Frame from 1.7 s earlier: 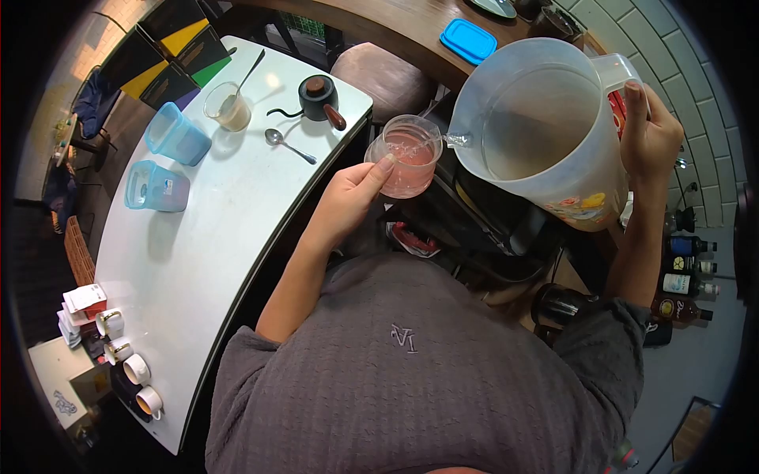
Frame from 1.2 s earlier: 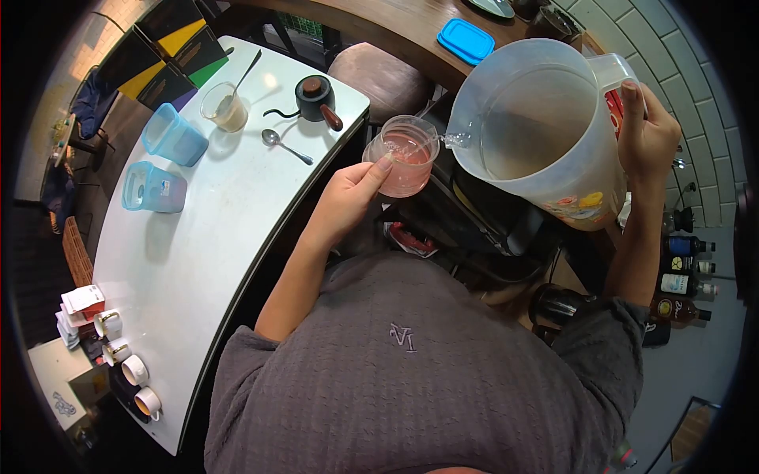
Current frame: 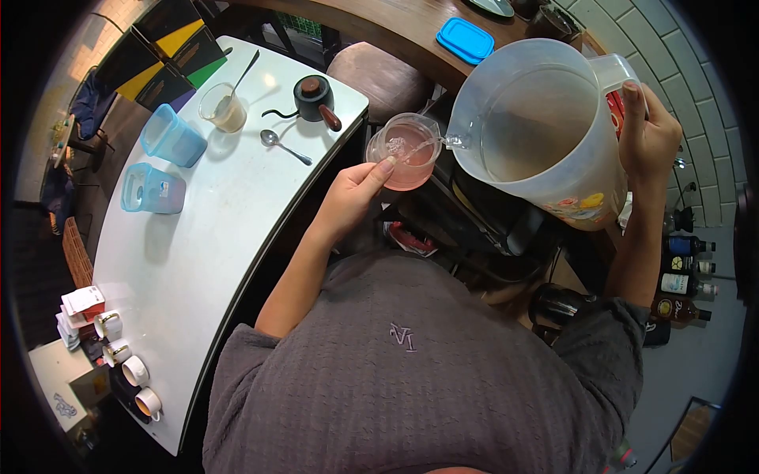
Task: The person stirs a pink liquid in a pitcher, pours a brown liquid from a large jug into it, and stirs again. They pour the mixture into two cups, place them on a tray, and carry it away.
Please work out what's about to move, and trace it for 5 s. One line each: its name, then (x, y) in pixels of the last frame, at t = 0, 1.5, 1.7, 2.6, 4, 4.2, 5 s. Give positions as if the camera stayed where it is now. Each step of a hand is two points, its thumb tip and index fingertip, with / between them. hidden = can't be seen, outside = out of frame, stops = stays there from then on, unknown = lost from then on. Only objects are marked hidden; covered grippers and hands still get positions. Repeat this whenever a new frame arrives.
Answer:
large translucent plastic jug with flower print: (544, 133) (536, 119) (534, 116) (530, 110) (540, 139) (541, 142) (544, 147)
left hand: (389, 158)/(385, 188) (387, 150)/(380, 180) (386, 148)/(381, 178) (382, 143)/(376, 171) (392, 157)/(379, 187) (392, 160)/(383, 189) (400, 162)/(390, 191)
right hand: (621, 79)/(619, 75) (612, 63)/(609, 57) (607, 58)/(605, 52) (605, 52)/(604, 53) (619, 86)/(616, 91) (620, 91)/(617, 96) (623, 98)/(623, 114)

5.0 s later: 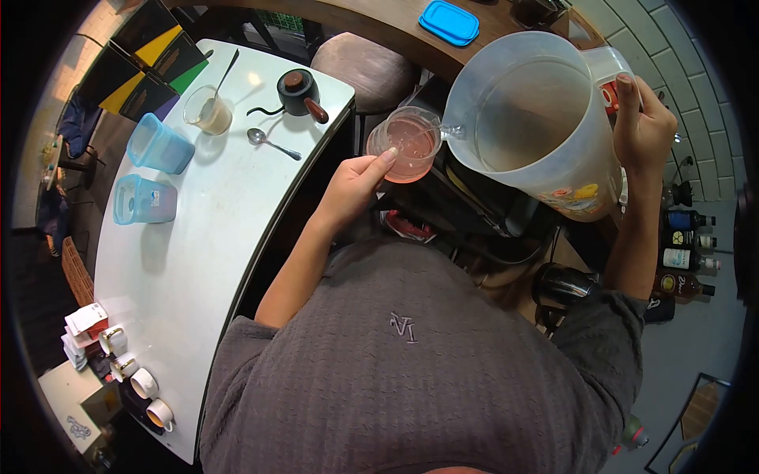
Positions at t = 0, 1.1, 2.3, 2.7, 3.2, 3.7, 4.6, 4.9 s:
large translucent plastic jug with flower print: (537, 124) (553, 135) (603, 135) (614, 99) (606, 87) (573, 103) (563, 102) (563, 100)
small glass pitcher: (404, 145) hidden (452, 115) (443, 111) (429, 110) (425, 112) (432, 124) (433, 123)
right hand: (616, 71)/(617, 88) (625, 89)/(625, 102) (689, 150)/(659, 139) (695, 139)/(666, 133) (694, 100)/(663, 87) (673, 68)/(645, 69) (651, 51)/(640, 78) (650, 51)/(636, 69)

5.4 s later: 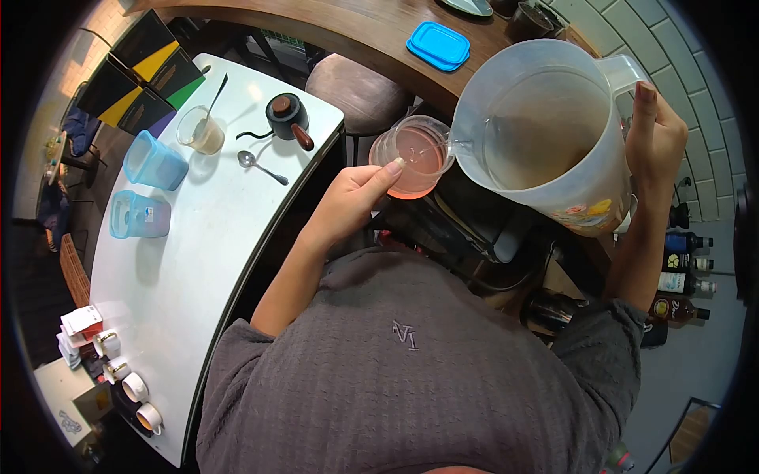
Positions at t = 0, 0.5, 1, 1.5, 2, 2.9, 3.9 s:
large translucent plastic jug with flower print: (548, 134) (550, 138) (553, 144) (557, 152) (557, 163) (589, 94) (564, 89)
small glass pitcher: (412, 156) (414, 157) (415, 158) (418, 159) (424, 162) (398, 142) (270, 207)
left hand: (394, 162)/(396, 193) (395, 162)/(391, 194) (398, 162)/(399, 193) (399, 159)/(386, 193) (404, 163)/(386, 193) (363, 145)/(352, 185) (245, 233)/(260, 263)
right hand: (635, 76)/(625, 79) (635, 81)/(628, 83) (644, 87)/(631, 93) (642, 99)/(634, 102) (653, 117)/(638, 125) (678, 125)/(647, 126) (494, 150)/(501, 146)

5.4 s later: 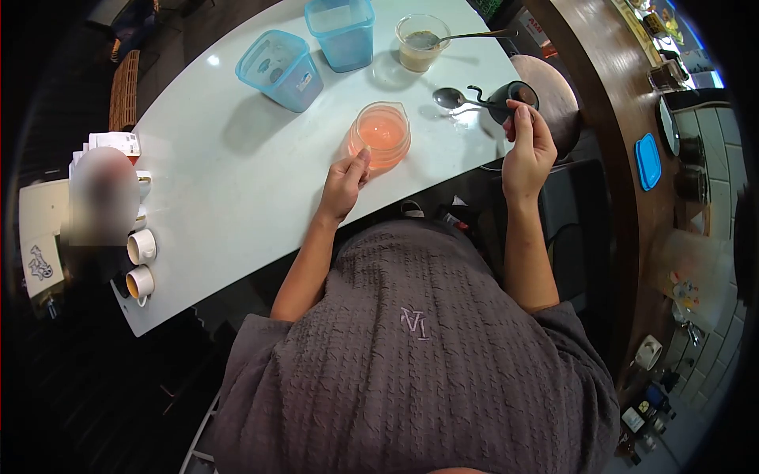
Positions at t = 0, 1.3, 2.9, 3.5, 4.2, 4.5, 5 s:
small metal spoon: (472, 102) (362, 129) (364, 139) (377, 139) (366, 134) (390, 114) (418, 125)
left hand: (362, 148)/(359, 178) (343, 165)/(350, 161) (351, 172)/(353, 164) (352, 172)/(352, 164) unknown
right hand: (523, 108)/(508, 102) (381, 125)/(375, 117) (382, 128)/(378, 124) (388, 128)/(383, 123) (383, 127)/(381, 122) (411, 122)/(407, 112) (457, 148)/(453, 141)

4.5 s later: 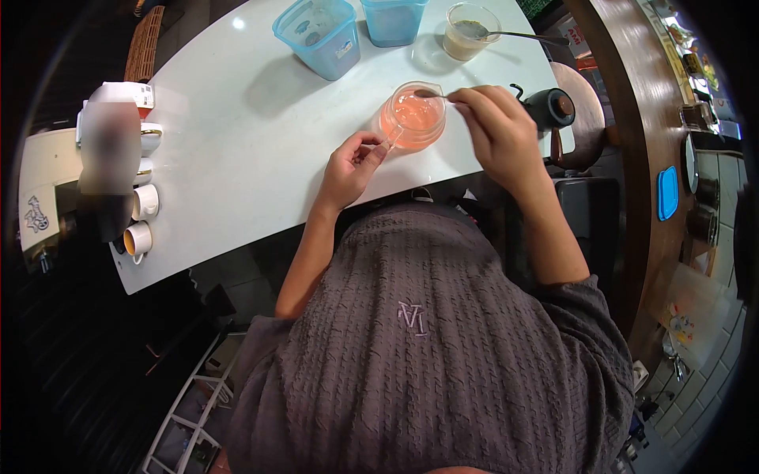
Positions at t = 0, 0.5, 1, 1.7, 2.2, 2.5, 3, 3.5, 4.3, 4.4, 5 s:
small glass pitcher: (412, 116) (411, 117) (415, 115) (416, 115) (419, 115) (415, 113) (330, 169) (219, 209) (200, 198) (202, 191) (195, 185)
small metal spoon: (441, 96) (465, 113) (510, 127) (499, 120) (494, 118) (497, 116) (492, 121) stops
left hand: (381, 147)/(383, 141) (371, 134)/(383, 139) (382, 135)/(391, 139) (400, 136)/(402, 146) (398, 127)/(397, 151) (392, 130)/(393, 156) (308, 192)/(319, 216) (212, 227)/(227, 240) (196, 223)/(215, 228) (191, 232)/(208, 229) (173, 251)/(192, 244)
right hand: (460, 109)/(458, 98) (500, 144)/(498, 136) (540, 158)/(534, 146) (520, 144)/(516, 142) (509, 146)/(512, 142) (504, 142)/(510, 133) (356, 187)/(335, 132) (243, 216)/(218, 176) (222, 205)/(192, 168) (223, 192)/(194, 158) (217, 188)/(220, 181)

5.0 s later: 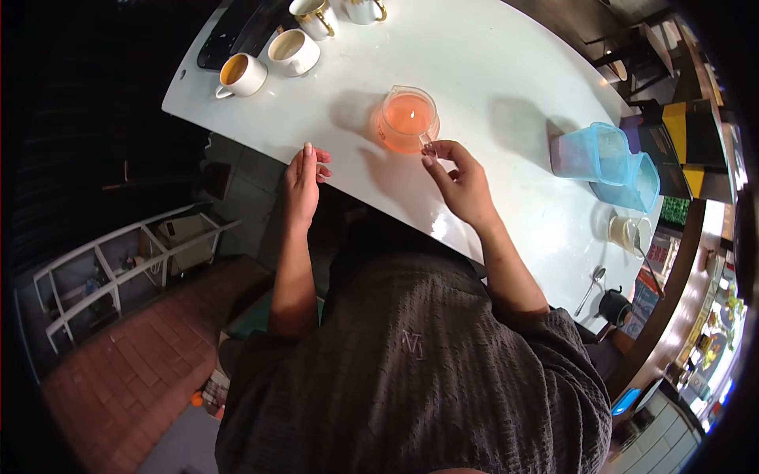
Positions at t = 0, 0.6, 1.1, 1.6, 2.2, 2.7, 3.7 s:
small glass pitcher: (406, 120) (417, 106) (386, 111) (424, 131) (462, 137) (490, 133) (520, 109)
plain white mug with beige interior: (293, 52) (293, 52) (293, 52) (293, 52) (294, 59) (334, 103) (387, 113)
left hand: (307, 143)/(327, 155) (248, 110)/(271, 122) (250, 116)/(272, 128) (277, 75)/(289, 74) (282, 72)/(292, 85) (299, 111)/(304, 134) (345, 106)/(335, 139)
right hand: (431, 154)/(432, 146) (439, 111)/(443, 141) (412, 118)/(427, 153) (447, 137)/(454, 171) (491, 147)/(495, 184) (526, 142)/(525, 173) (546, 80)/(601, 114)

